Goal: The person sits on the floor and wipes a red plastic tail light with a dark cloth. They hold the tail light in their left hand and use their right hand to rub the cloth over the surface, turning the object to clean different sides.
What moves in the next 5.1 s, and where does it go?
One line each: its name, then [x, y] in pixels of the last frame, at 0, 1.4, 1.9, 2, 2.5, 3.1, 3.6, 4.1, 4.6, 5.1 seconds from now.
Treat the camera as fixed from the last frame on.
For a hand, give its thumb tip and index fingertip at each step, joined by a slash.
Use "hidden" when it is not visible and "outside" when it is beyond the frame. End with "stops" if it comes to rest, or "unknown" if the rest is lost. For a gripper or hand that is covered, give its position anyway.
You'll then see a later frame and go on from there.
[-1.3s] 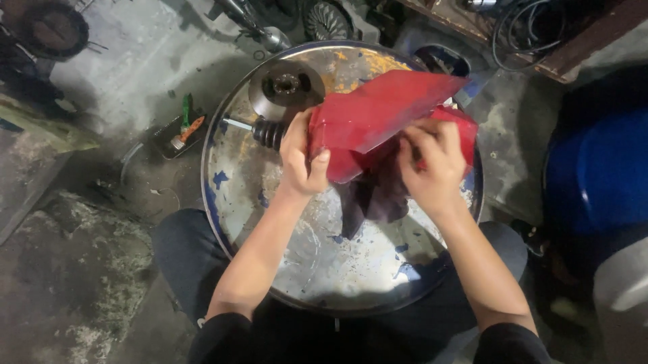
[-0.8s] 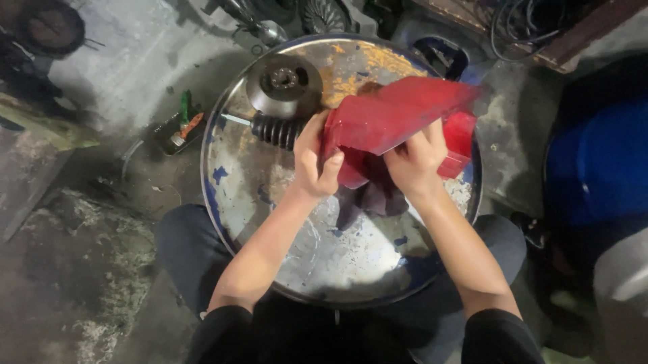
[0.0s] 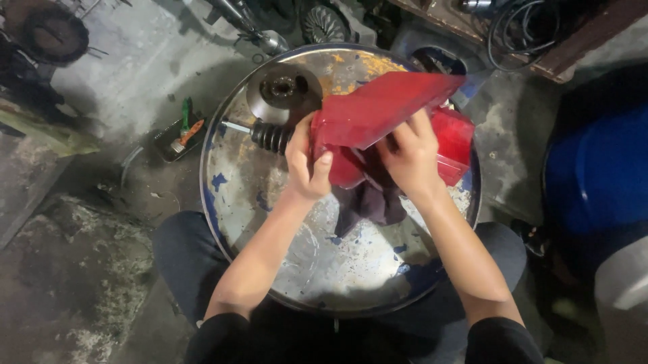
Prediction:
red plastic tail light cover: [378, 116] [377, 120] [380, 122] [381, 122] [376, 117] [368, 115] [361, 114] stops
dark purple cloth: [371, 197] [367, 198] [366, 196] [362, 202] [359, 207] [363, 198] [365, 194] [365, 192] [360, 203] [360, 203]
left hand: [331, 155]/[325, 115] [337, 159]/[330, 117] [338, 162]/[333, 121] [339, 161]/[333, 121] [335, 158]/[326, 115] [321, 160]/[316, 114] [317, 158]/[308, 111] [313, 155]/[306, 109] stops
right hand: [375, 124]/[379, 116] [353, 148]/[357, 140] [352, 142]/[358, 135] [354, 140]/[361, 131] [343, 152]/[342, 138] [361, 147]/[364, 134] [366, 151]/[368, 141] [373, 145]/[367, 133] [355, 162]/[353, 150] [350, 166]/[346, 156]

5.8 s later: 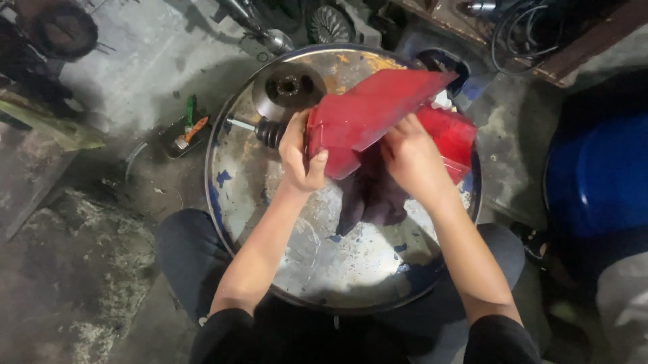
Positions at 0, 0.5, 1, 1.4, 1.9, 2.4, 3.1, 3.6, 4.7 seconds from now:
dark purple cloth: [372, 192] [369, 198] [366, 204] [366, 199] [366, 203] [369, 199] [365, 198] [365, 192] [365, 192]
right hand: [380, 146]/[375, 134] [368, 160]/[367, 150] [355, 173]/[350, 159] [364, 163]/[363, 152] [359, 172]/[353, 161] [366, 163]/[365, 151] [359, 167]/[354, 155] [354, 161]/[354, 146] [360, 158]/[363, 147]

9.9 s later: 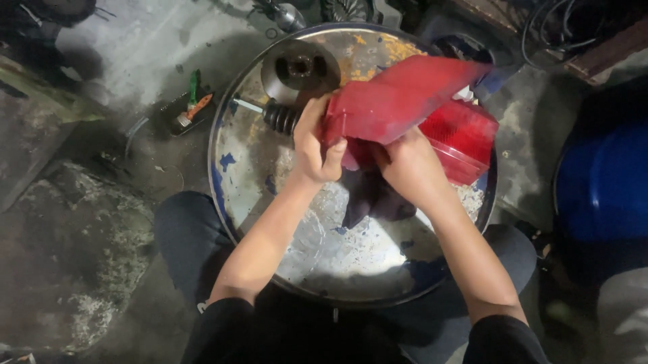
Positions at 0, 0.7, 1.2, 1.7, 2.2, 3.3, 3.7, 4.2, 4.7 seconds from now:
red plastic tail light cover: [399, 103] [412, 108] [425, 123] [424, 125] [425, 130] [425, 123] [427, 121] [424, 121] [429, 124]
dark purple cloth: [374, 194] [387, 183] [389, 192] [386, 194] [384, 195] [382, 193] [385, 193] stops
left hand: [345, 144]/[340, 95] [368, 148]/[352, 98] [382, 167]/[376, 120] [373, 170]/[365, 124] [371, 175]/[363, 128] [372, 170]/[366, 125] [373, 168]/[366, 123] [378, 168]/[371, 122] [380, 166]/[375, 120]
right hand: [376, 153]/[380, 137] [412, 110]/[419, 113] [393, 114]/[401, 124] [388, 114]/[395, 121] [390, 121]/[397, 125] [383, 130]/[388, 131] [381, 128]/[385, 127] [385, 124]/[389, 123] [383, 132]/[386, 128]

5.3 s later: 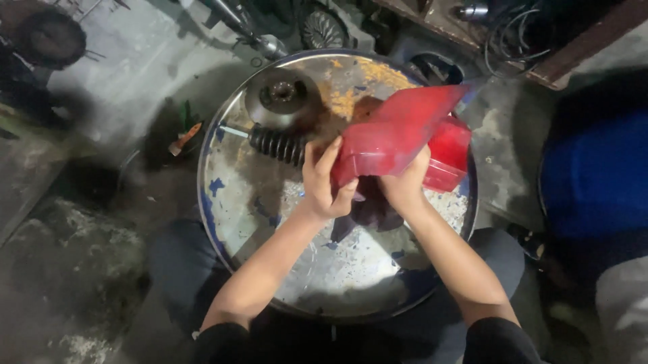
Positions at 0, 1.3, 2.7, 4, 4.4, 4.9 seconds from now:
red plastic tail light cover: [399, 134] [385, 130] [368, 132] [360, 119] [363, 124] [363, 128]
left hand: [357, 183]/[344, 141] [346, 178]/[329, 138] [304, 115]/[296, 93] [306, 120]/[298, 98] stops
right hand: [357, 145]/[360, 140] [353, 147]/[355, 139] [428, 108]/[430, 106] [407, 137]/[416, 137] [426, 139]/[426, 129] [430, 136]/[433, 122]

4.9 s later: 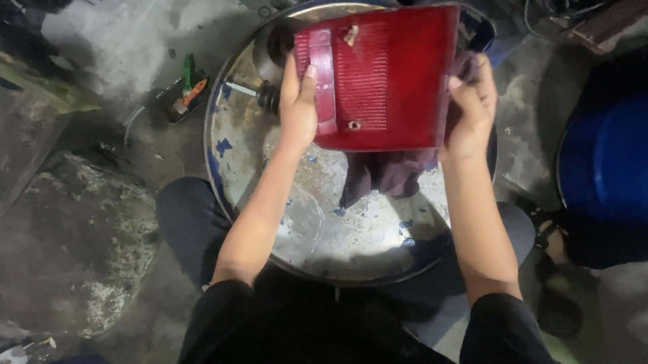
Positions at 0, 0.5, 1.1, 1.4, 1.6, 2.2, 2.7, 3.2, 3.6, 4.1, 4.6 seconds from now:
red plastic tail light cover: [377, 81] [386, 86] [373, 78] [378, 80] [366, 69] [376, 73] [380, 86] [384, 95] [385, 100] stops
dark purple cloth: [388, 170] [391, 174] [395, 169] [390, 171] [390, 166] [392, 167] [390, 174] [392, 178] [389, 182] [395, 183] [407, 174]
left hand: [312, 73]/[305, 46] [319, 74]/[312, 48] [309, 69]/[301, 42] [310, 70]/[303, 42] [301, 64]/[296, 39] [311, 67]/[303, 38] [315, 71]/[310, 44] [318, 74]/[315, 46] [321, 75]/[316, 48] [319, 72]/[314, 43] [321, 73]/[324, 40]
right hand: [453, 88]/[458, 71] [461, 86]/[464, 63] [437, 102]/[428, 69] [441, 97]/[437, 64] [426, 111]/[419, 72] [437, 106]/[437, 79] [442, 100]/[445, 78] [451, 95]/[461, 81] [454, 95]/[463, 82] [445, 113]/[449, 95] [469, 86]/[482, 78]

